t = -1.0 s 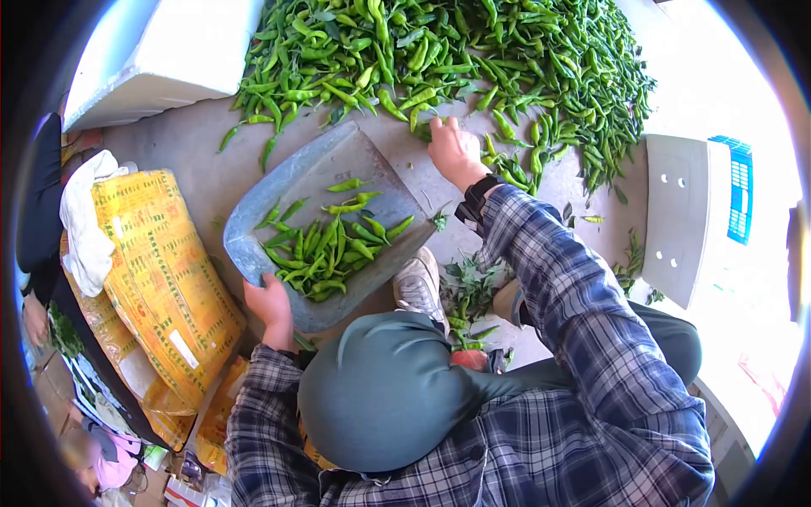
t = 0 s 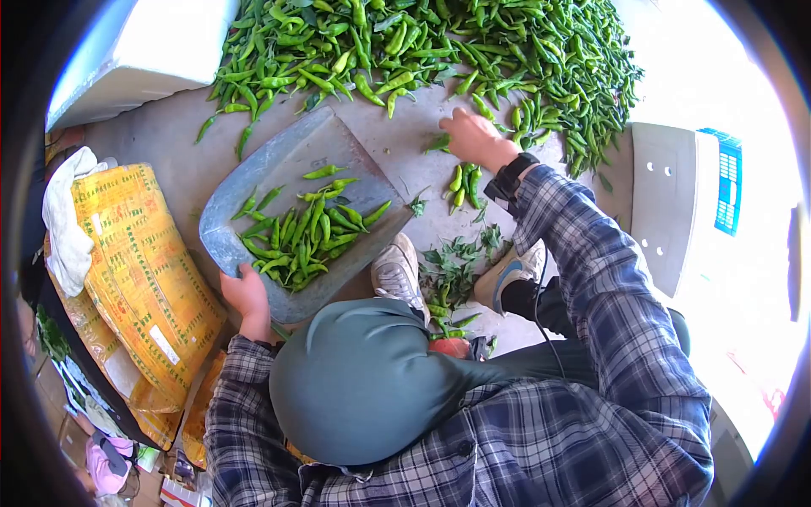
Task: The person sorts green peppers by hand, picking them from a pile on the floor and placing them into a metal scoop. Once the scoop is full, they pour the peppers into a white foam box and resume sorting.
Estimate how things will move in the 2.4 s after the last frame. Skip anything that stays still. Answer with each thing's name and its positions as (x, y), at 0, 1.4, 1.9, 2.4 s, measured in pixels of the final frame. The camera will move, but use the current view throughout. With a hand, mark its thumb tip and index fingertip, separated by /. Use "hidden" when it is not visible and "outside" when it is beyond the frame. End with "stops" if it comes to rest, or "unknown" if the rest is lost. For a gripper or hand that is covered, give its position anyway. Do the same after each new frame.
green pepper: (437, 143) (437, 143) (437, 143) (406, 171)
light green pepper: hidden (410, 190) (451, 188) hidden
right hand: (457, 136)/(450, 126) (413, 179)/(417, 154) (446, 197)/(457, 200) (393, 180)/(393, 168)

